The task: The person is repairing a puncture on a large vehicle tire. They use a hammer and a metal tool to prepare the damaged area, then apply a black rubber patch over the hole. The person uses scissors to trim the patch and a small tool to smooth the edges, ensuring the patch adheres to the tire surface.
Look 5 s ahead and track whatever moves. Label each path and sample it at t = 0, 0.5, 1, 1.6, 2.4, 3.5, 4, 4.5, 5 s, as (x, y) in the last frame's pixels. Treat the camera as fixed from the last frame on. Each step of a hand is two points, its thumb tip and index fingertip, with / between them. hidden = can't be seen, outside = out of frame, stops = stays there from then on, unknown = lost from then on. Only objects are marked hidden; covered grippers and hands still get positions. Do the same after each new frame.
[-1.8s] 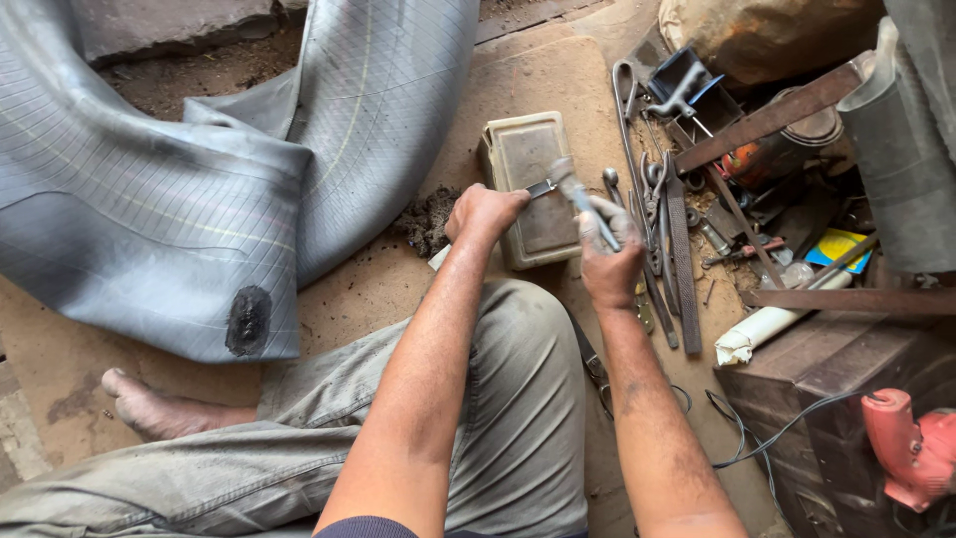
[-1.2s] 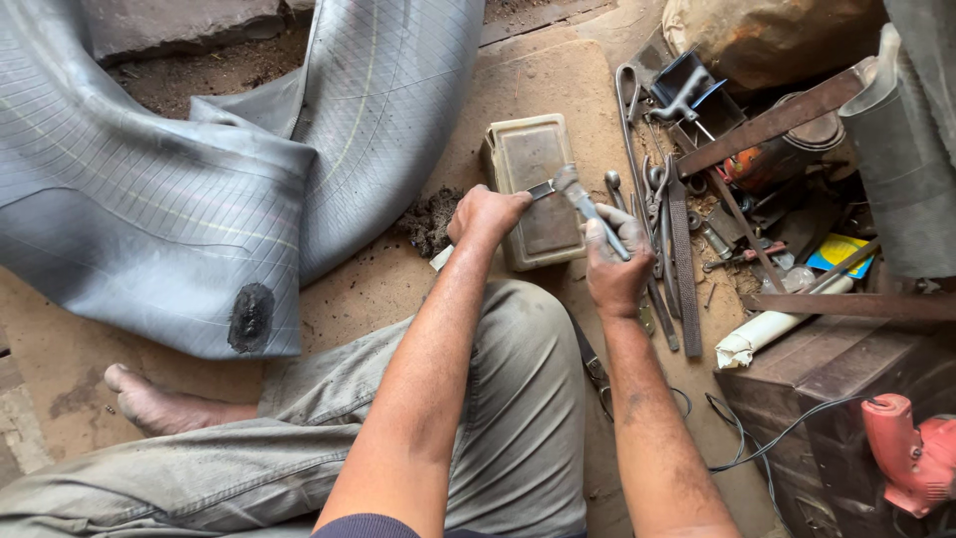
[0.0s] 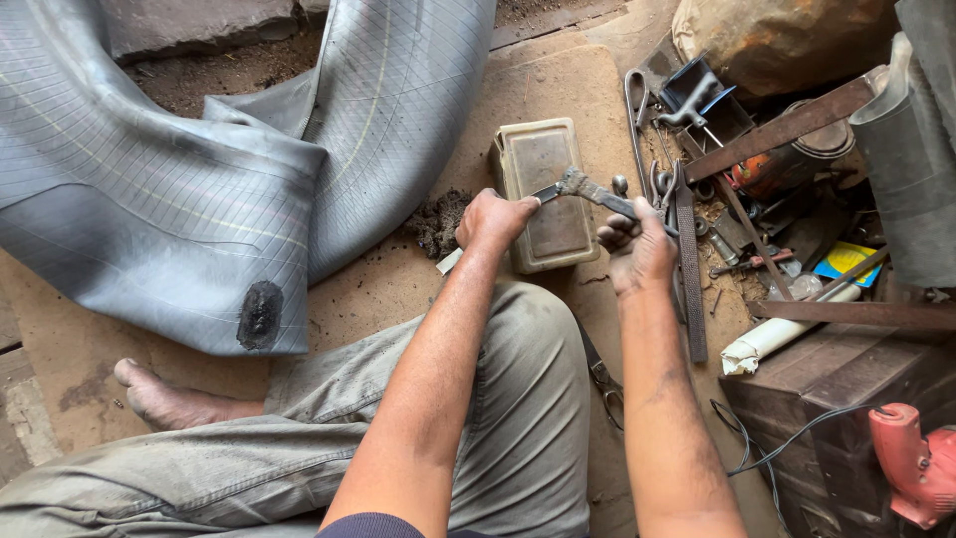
small metal hammer: (605, 199) (596, 192) (622, 204) (597, 210) (632, 245) (556, 216) (561, 223) stops
black rubber strip with white backing: (541, 196) (541, 197) (537, 201) (515, 203) (445, 225) (288, 329) (241, 360) (290, 419) (248, 366)
left hand: (536, 204)/(500, 206) (538, 203)/(503, 204) (530, 204)/(494, 203) (533, 218)/(503, 190) (467, 241)/(426, 199) (249, 335)/(266, 286) (163, 359)/(214, 305) (122, 356)/(114, 324) (235, 383)/(233, 338)
right hand: (642, 199)/(631, 207) (622, 191)/(615, 193) (658, 205)/(640, 210) (655, 236)/(623, 239) (684, 273)/(651, 271) (563, 263)/(561, 252) (281, 402)/(279, 385) (279, 388)/(276, 375) (272, 379)/(272, 368)

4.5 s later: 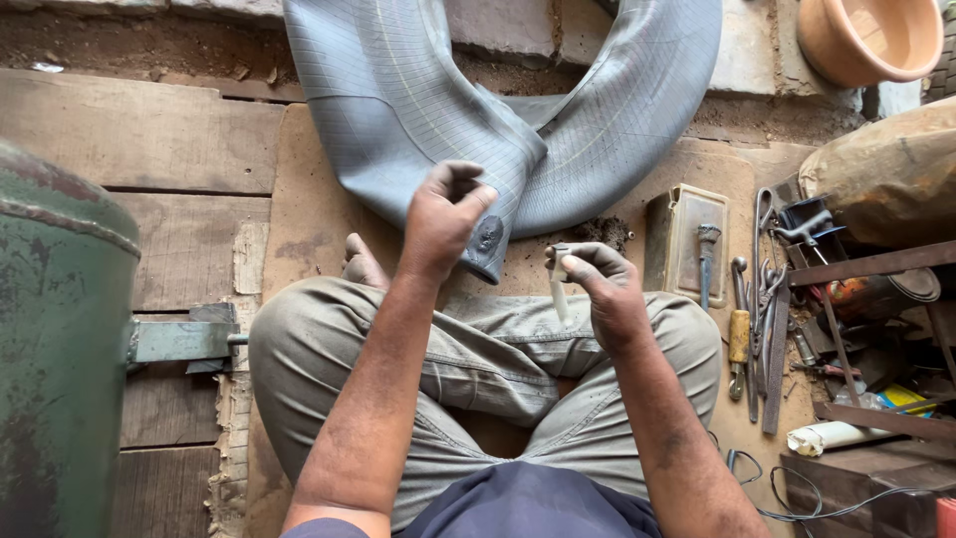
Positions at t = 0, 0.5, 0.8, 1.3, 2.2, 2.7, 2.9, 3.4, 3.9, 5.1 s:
black rubber strip with white backing: (557, 287) (543, 239) (534, 235) (515, 231) (534, 223) (516, 206) (508, 215) (494, 227) (488, 229) (492, 239)
left hand: (494, 192)/(485, 175) (544, 242)/(545, 216) (538, 234)/(537, 209) (482, 197)/(468, 175) (469, 175)/(462, 171) (474, 257)/(454, 254) (468, 254)/(457, 252) (452, 240)/(464, 234) (471, 249)/(464, 248) (483, 251)/(475, 245)
right hand: (567, 259)/(559, 253) (554, 255)/(547, 251) (546, 252)/(541, 252) (550, 260)/(549, 257) (532, 200)/(533, 192) (524, 202)/(515, 199) (520, 213)/(513, 209) (503, 226)/(487, 204) (497, 226)/(483, 198) (505, 243)/(503, 235)

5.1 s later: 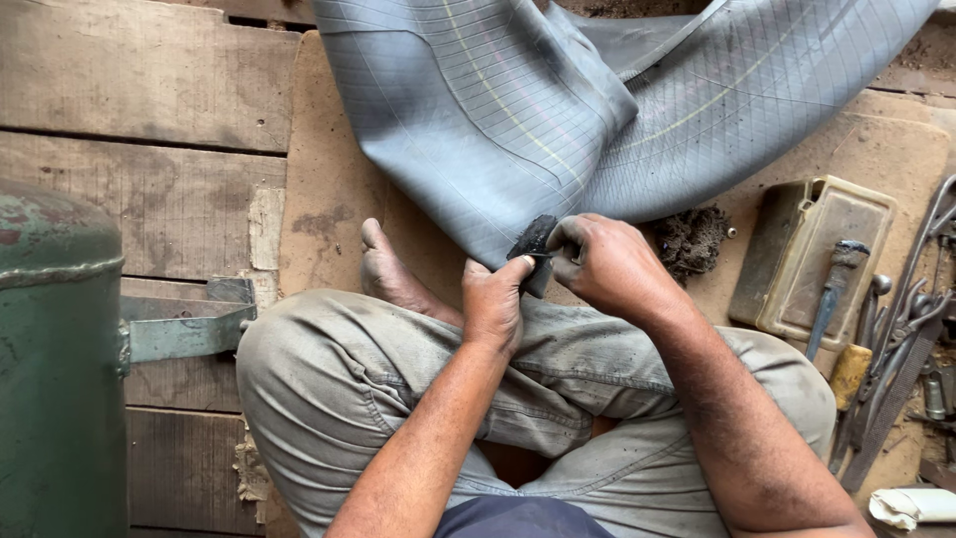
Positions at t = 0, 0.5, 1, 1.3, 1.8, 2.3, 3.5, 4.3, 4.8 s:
left hand: (527, 257)/(518, 243) (526, 255)/(512, 238) (498, 246)/(505, 245) (497, 245)/(505, 244) (494, 243)/(502, 243) (500, 245)/(502, 243) (528, 251)/(517, 234) (528, 250)/(523, 227) (520, 249)/(518, 233)
right hand: (557, 265)/(556, 249) (550, 248)/(552, 237) (553, 248)/(556, 241) (548, 264)/(554, 256) (564, 251)/(566, 247) (544, 244)/(549, 239) (547, 246)/(561, 235) (546, 227)/(560, 219) (550, 232)/(562, 218)

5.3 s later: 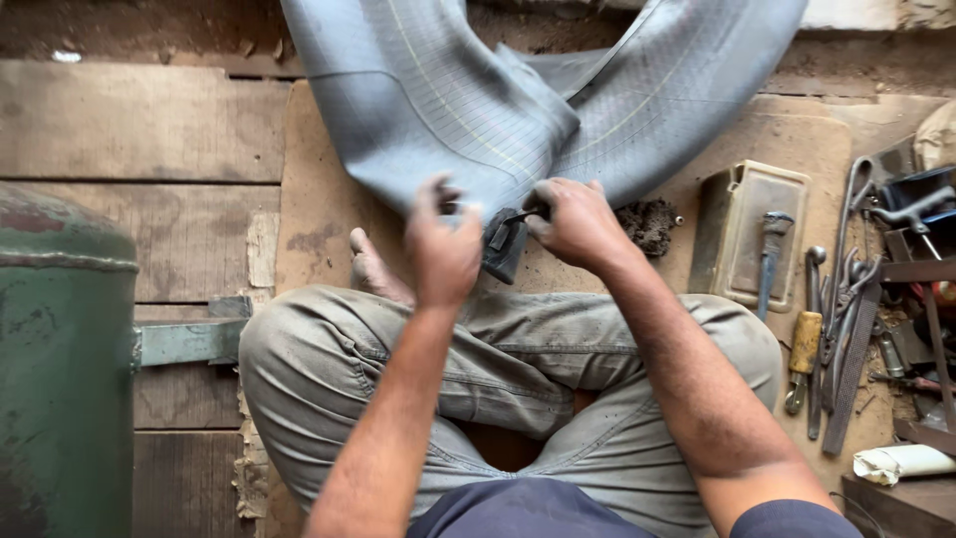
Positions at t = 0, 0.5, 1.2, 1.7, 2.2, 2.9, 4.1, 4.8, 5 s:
black rubber strip with white backing: (518, 218) (522, 202) (537, 205) (547, 204) (555, 176) (560, 172) (550, 158) (496, 120) (482, 129)
large brass-handled scissors: hidden hidden hidden hidden hidden (554, 250) (550, 235) (593, 207) (595, 215)
left hand: (477, 213)/(441, 174) (528, 216)/(528, 175) (521, 205)/(523, 161) (523, 210)/(533, 150) (526, 200)/(531, 146) (518, 194)/(532, 134) (525, 172)/(514, 111) (446, 147)/(428, 110) (424, 202)/(385, 178)
right hand: (532, 222)/(534, 212) (725, 250)/(726, 227) (729, 451)/(753, 436) (733, 494)/(724, 498) (759, 408)/(798, 425) (553, 296)/(596, 261) (543, 266)/(586, 256) (575, 263)/(613, 269) (592, 274)/(618, 272)

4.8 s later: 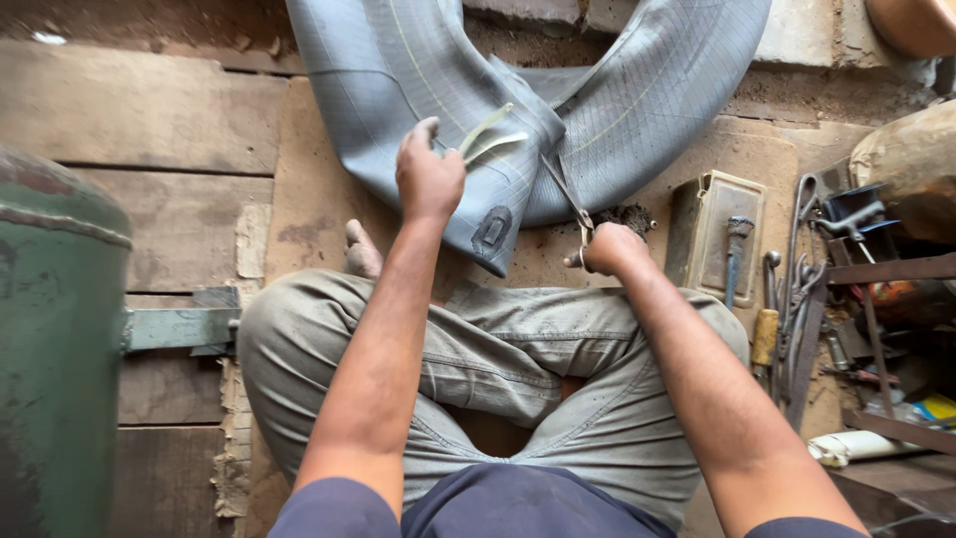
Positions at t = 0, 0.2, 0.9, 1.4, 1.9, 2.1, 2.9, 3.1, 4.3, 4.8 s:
large brass-handled scissors: (578, 214) (580, 220) (575, 218) (571, 207) (598, 193) (620, 217) (582, 230) (573, 235) stops
large grey inner tube: (493, 120) (493, 120) (496, 125) (491, 126) (487, 133) (509, 134) (513, 125) (509, 125) (503, 125) (501, 128)
left hand: (447, 153)/(431, 120) (428, 201)/(390, 180) (471, 227)/(477, 224) (460, 220)/(474, 220) (451, 225)/(468, 226) (466, 221)/(481, 221) (502, 257)/(495, 254) (501, 254)/(492, 251) stops
right hand: (563, 265)/(598, 271) (580, 275)/(602, 272) (586, 252)/(582, 244) (565, 200)/(581, 181) (590, 206)/(604, 188) (575, 212)/(592, 205) (544, 233)/(551, 236) (536, 227)/(538, 238) (521, 223)/(531, 246) (523, 225)/(530, 230)

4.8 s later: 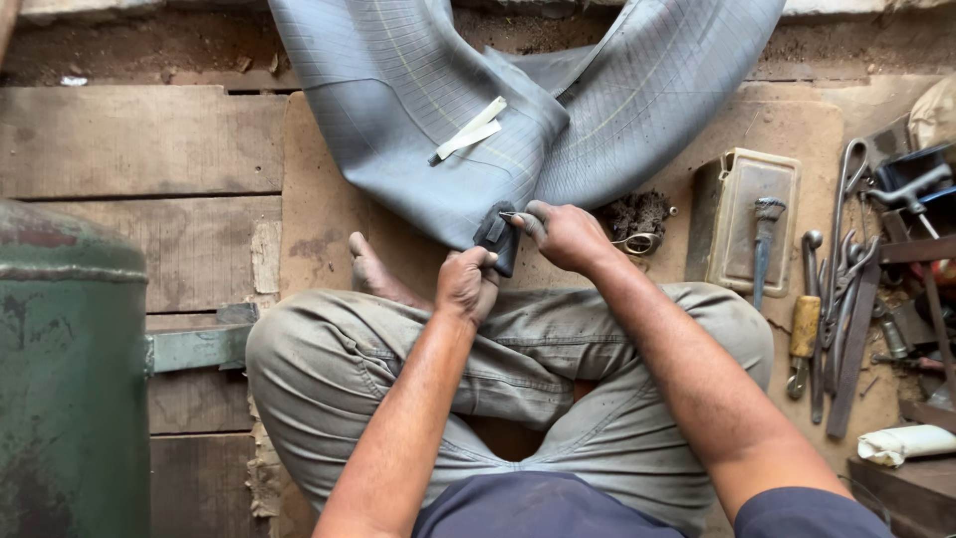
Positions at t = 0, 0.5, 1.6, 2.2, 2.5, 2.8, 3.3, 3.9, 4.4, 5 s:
large brass-handled scissors: (568, 232) (567, 240) (558, 272) (554, 282) (575, 262) (567, 267) (558, 270) (569, 251) stops
large grey inner tube: (493, 117) (490, 115) (479, 115) (473, 126) (477, 120) stops
right hand: (516, 219)/(527, 222) (513, 229)/(531, 226) (508, 246)/(520, 244) (502, 259)/(513, 252) (509, 247)/(527, 243) (509, 254)/(517, 245) (507, 253)/(511, 246) (502, 236)/(519, 234) (509, 228)/(526, 228) (508, 226)/(521, 224)

